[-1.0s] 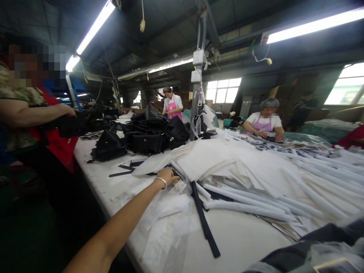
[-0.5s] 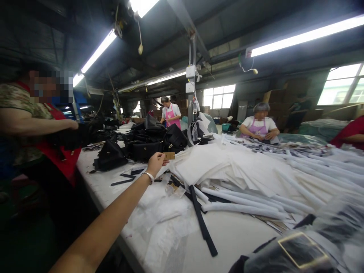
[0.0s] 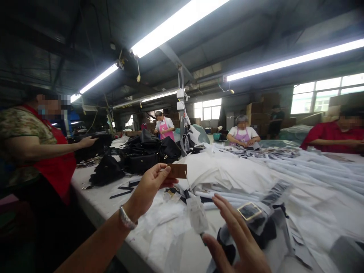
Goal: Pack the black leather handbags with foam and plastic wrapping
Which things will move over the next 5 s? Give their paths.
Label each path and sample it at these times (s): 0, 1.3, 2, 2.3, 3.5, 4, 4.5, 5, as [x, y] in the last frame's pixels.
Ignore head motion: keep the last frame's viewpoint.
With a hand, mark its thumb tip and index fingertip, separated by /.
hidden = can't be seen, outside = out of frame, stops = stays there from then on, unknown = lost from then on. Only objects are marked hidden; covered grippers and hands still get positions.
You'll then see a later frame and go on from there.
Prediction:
brown and white hang tags on a string: [183, 179] outside outside outside outside outside outside outside
left hand: [171, 169]/[172, 171] outside outside [255, 265]/outside [230, 246]/[235, 256] [228, 247]/[235, 255] [224, 242]/[229, 247] [252, 264]/[249, 256]
right hand: [212, 231]/[215, 204] outside outside outside outside outside outside outside

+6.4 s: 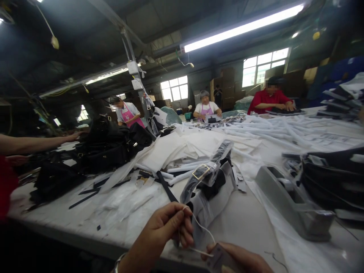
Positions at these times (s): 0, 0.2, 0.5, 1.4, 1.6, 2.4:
brown and white hang tags on a string: [218, 259] [226, 220] [208, 194] [196, 200] [193, 191] [185, 187]
black handbag wrapped in foam and plastic with gold buckle: [212, 191] [212, 191] [200, 199] [170, 202] stops
left hand: [185, 210]/[190, 214] [177, 184]/[182, 188] [195, 188]/[198, 190] [172, 182]/[174, 168] [179, 191]/[180, 171] [178, 197]/[187, 170]

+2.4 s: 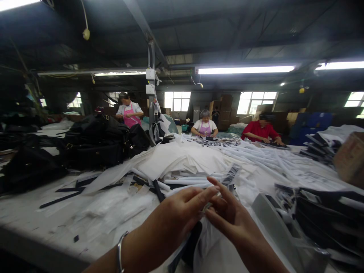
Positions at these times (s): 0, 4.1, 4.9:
black handbag wrapped in foam and plastic with gold buckle: [209, 227] [210, 214] [224, 195]
right hand: [208, 207]/[208, 179] [234, 196]/[233, 191] [260, 177]/[254, 173]

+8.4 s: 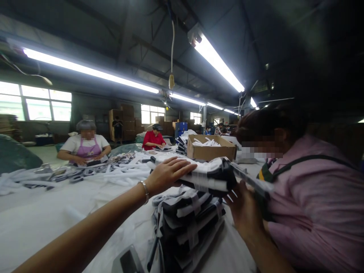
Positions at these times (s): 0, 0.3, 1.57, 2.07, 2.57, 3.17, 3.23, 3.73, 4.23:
black handbag wrapped in foam and plastic with gold buckle: [204, 176] [203, 188] [188, 189] [185, 193] [189, 192] [186, 186] [187, 184] [181, 188] [177, 192]
left hand: [182, 180]/[195, 164] [179, 175]/[193, 177] [181, 172]/[180, 175] [174, 179]/[177, 176] [188, 197]/[189, 180] [183, 187]/[185, 175] [183, 183]/[185, 172] [177, 196]/[179, 178] [169, 195]/[173, 179]
right hand: [243, 177]/[233, 174] [235, 180]/[229, 172] [208, 209]/[207, 202] [189, 263]/[185, 260] [201, 185]/[200, 180] [198, 180]/[197, 175] [197, 176]/[196, 171] [191, 188]/[188, 177] [187, 186]/[184, 180]

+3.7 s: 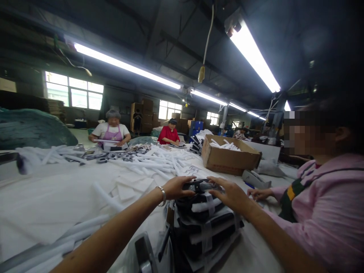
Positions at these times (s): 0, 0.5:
left hand: [194, 196]/[197, 178] [186, 194]/[191, 178]

